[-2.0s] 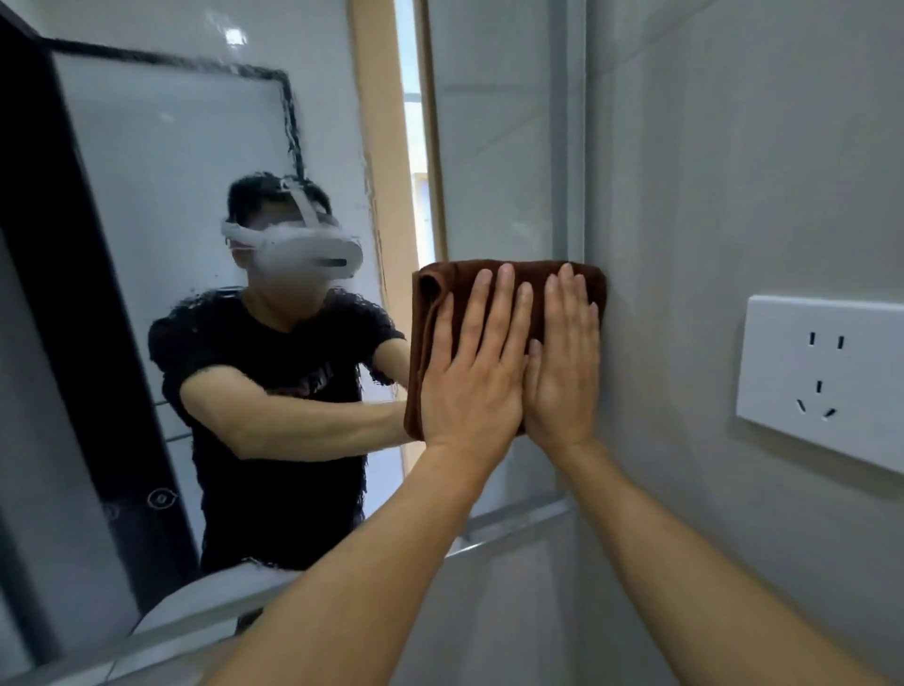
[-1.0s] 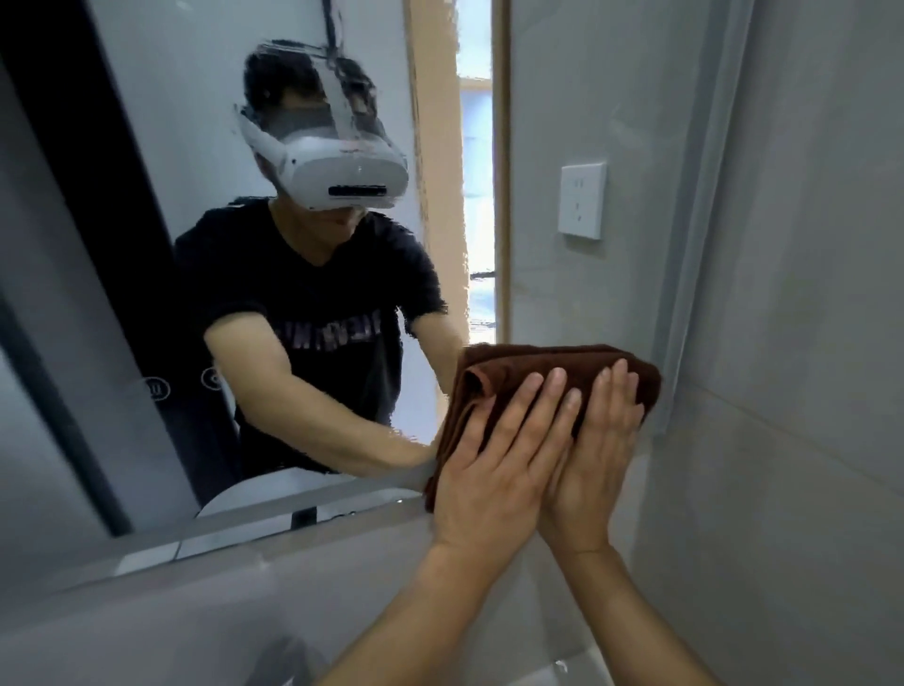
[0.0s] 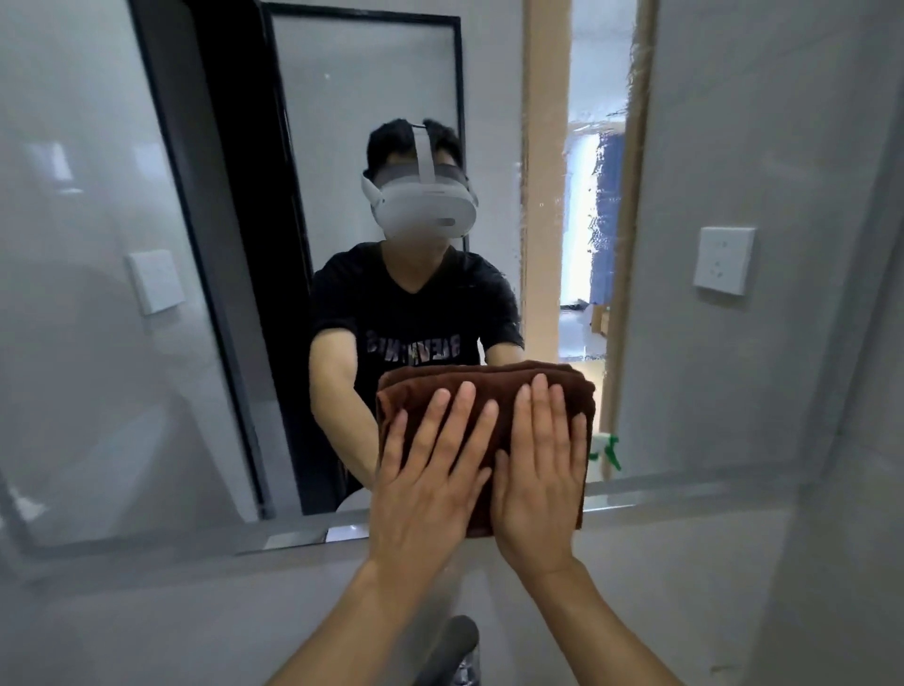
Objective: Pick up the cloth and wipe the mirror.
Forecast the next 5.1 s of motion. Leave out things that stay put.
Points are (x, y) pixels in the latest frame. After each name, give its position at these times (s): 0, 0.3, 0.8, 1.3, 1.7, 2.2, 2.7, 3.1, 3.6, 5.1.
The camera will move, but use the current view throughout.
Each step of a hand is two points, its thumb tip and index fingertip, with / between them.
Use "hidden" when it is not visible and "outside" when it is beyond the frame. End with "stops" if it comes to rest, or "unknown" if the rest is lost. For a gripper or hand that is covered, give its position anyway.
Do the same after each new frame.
folded brown cloth: (484, 446) (578, 381) (749, 308) (696, 261) (341, 157) (208, 104) (585, 58) (804, 25) outside outside
left hand: (479, 456)/(481, 396) (581, 394)/(576, 328) (760, 318)/(773, 242) (694, 257)/(698, 172) (322, 156)/(282, 46) (144, 106)/outside (393, 64)/outside (451, 92)/(450, 21) (320, 45)/outside outside
right hand: (512, 439)/(534, 384) (609, 375)/(636, 315) (787, 303)/(819, 238) (731, 243)/(764, 169) (366, 122)/(376, 18) (187, 84)/outside (596, 20)/outside outside outside outside

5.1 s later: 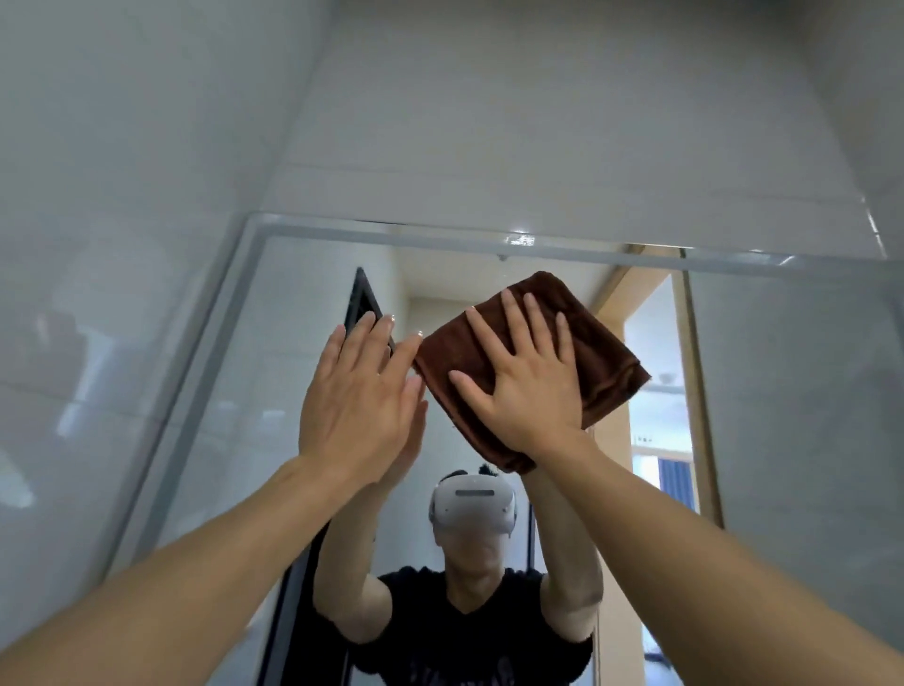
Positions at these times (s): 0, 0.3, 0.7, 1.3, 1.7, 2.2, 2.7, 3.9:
folded brown cloth: (530, 368) (594, 352) (861, 365) (763, 317) (505, 289) (698, 294) (873, 324) (414, 296)
left hand: (411, 372)/(409, 334) (514, 343)/(503, 305) (689, 365)/(680, 318) (542, 319)/(536, 284) (445, 312)/(434, 272) (568, 302)/(554, 261) (640, 342)/(619, 292) (463, 278)/(451, 252)
right hand: (457, 368)/(476, 308) (526, 346)/(546, 290) (806, 337)/(827, 290) (704, 286)/(747, 247) (449, 282)/(473, 229) (653, 274)/(677, 230) (815, 288)/(858, 255) (470, 217)/(455, 229)

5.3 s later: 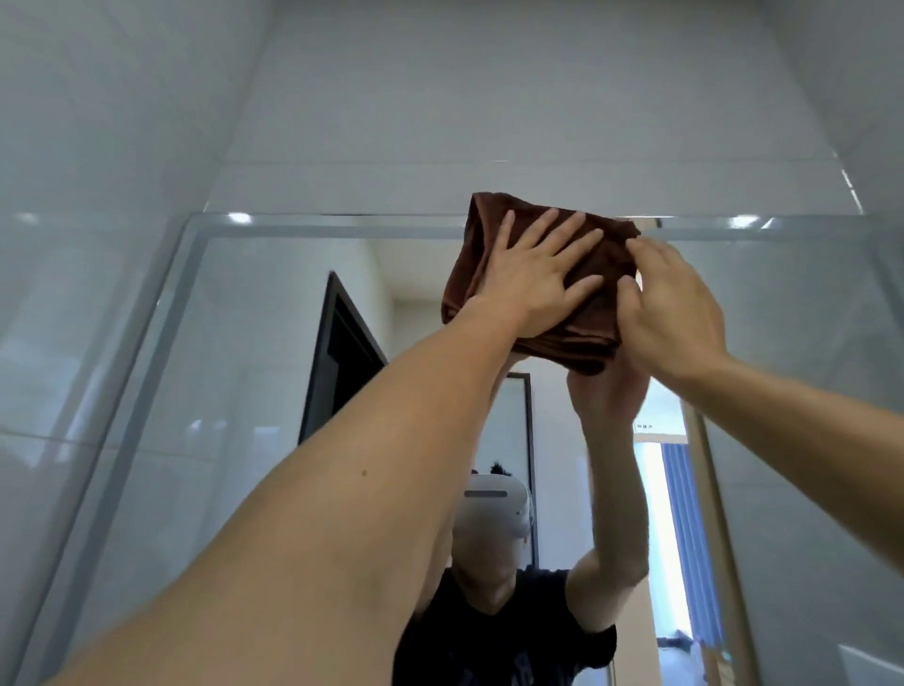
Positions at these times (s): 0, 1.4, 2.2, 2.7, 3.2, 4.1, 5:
folded brown cloth: (547, 283) (291, 390) (170, 443) (366, 596) (133, 596) outside outside
left hand: (594, 276)/(594, 232) (347, 364)/(310, 321) (223, 435)/(211, 376) (429, 610)/(420, 515) (191, 582)/(171, 505) outside outside
right hand: (628, 276)/(630, 240) (453, 411)/(445, 359) (526, 392)/(530, 352) (476, 450)/(478, 396) (449, 515)/(443, 450) (270, 635)/(276, 548) outside

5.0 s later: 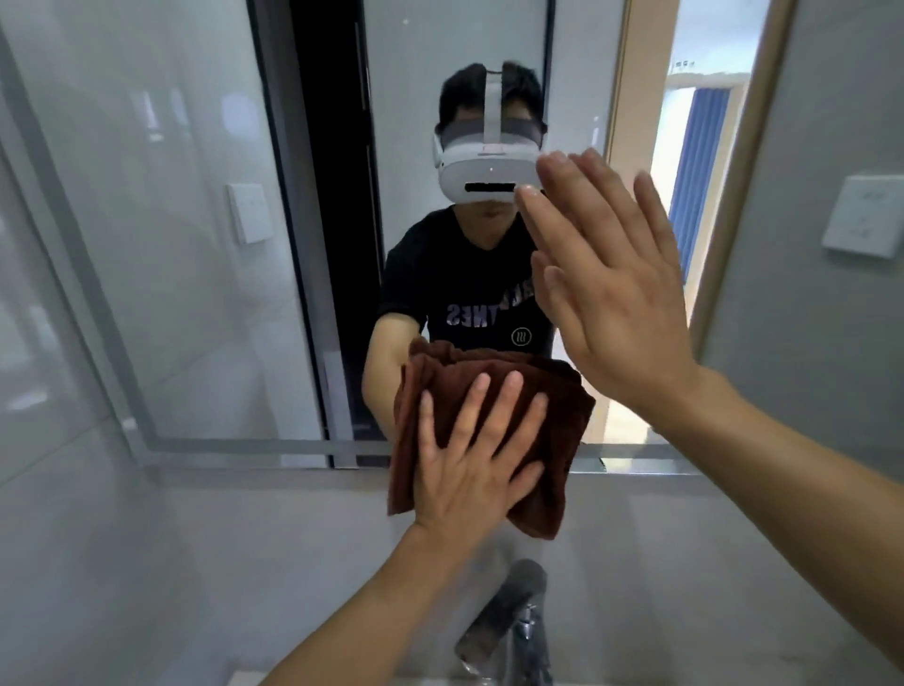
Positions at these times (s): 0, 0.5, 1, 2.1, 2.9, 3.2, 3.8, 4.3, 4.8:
folded brown cloth: (487, 436) (603, 84) (661, 408) (820, 437) (762, 371) outside (472, 126) outside outside
left hand: (534, 445)/(532, 388) (680, 118)/outside (707, 447)/(749, 366) (836, 307)/(902, 245) outside outside outside outside outside
right hand: (562, 252)/(545, 180) (813, 198)/(837, 95) (836, 456)/(843, 393) (746, 389)/(858, 384) (673, 345)/(765, 290) outside (390, 166)/(385, 43) outside outside

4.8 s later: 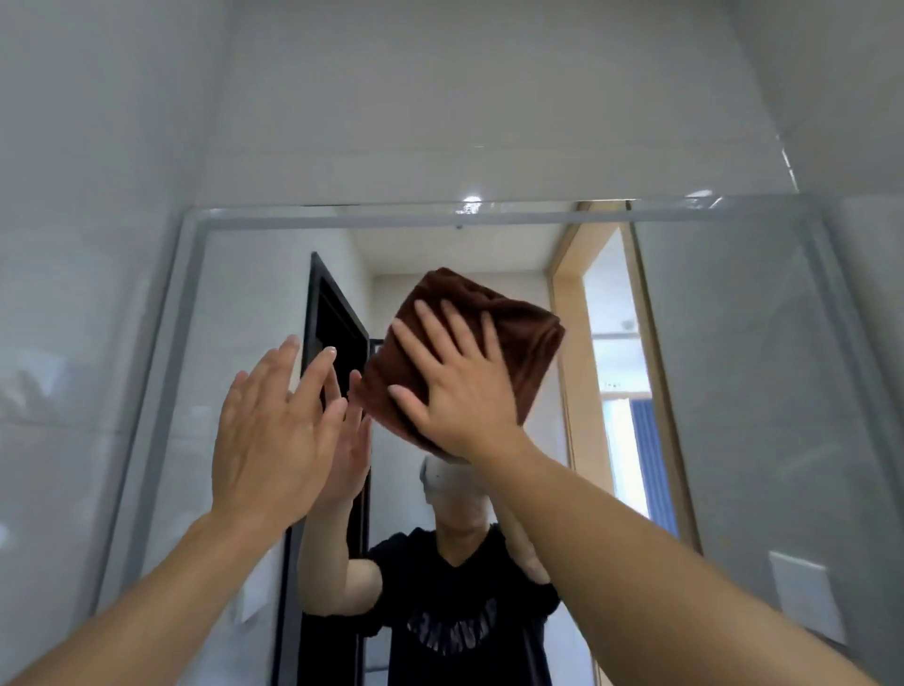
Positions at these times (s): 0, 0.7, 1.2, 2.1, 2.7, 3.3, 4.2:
folded brown cloth: (459, 362) (774, 269) (532, 247) (648, 267) (436, 255) (328, 397) (543, 443)
left hand: (332, 397)/(320, 355) (604, 283)/(593, 241) (436, 284)/(422, 248) (423, 297)/(409, 263) (252, 296)/(240, 253) (212, 335)/(212, 308) (462, 411)/(439, 383)
right hand: (396, 384)/(403, 322) (713, 248)/(729, 209) (470, 238)/(486, 193) (590, 258)/(603, 214) (376, 261)/(391, 216) (277, 428)/(279, 365) (493, 418)/(496, 360)

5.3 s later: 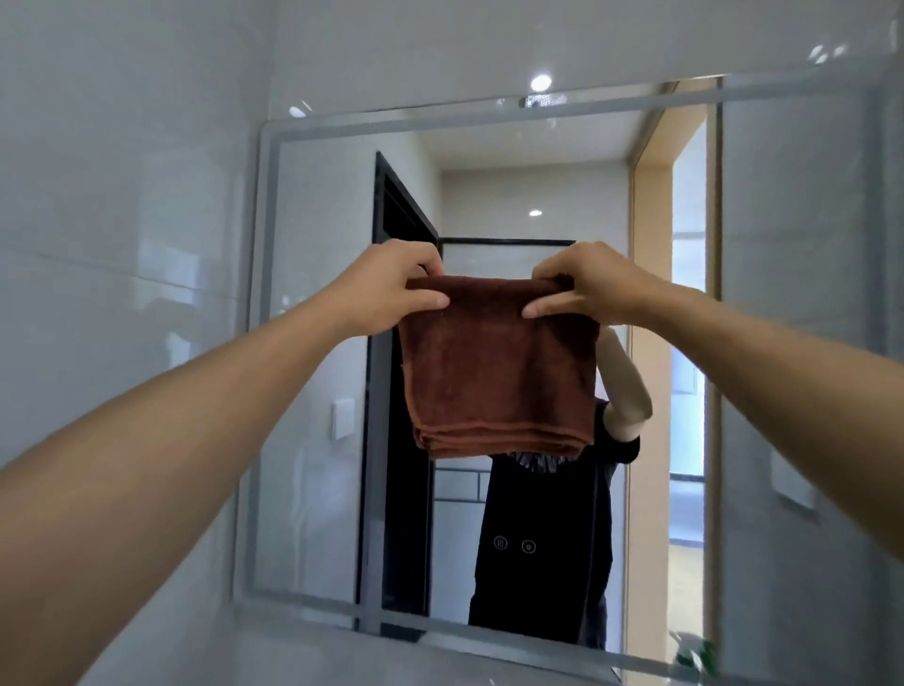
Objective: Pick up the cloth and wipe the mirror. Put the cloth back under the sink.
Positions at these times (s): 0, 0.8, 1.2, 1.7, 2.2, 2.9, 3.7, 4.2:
folded brown cloth: (499, 365) outside hidden hidden hidden hidden hidden hidden
left hand: (445, 301)/(438, 291) (320, 532)/(332, 523) outside outside outside outside outside outside
right hand: (521, 315)/(556, 308) (459, 558)/(453, 545) outside outside outside outside outside unknown

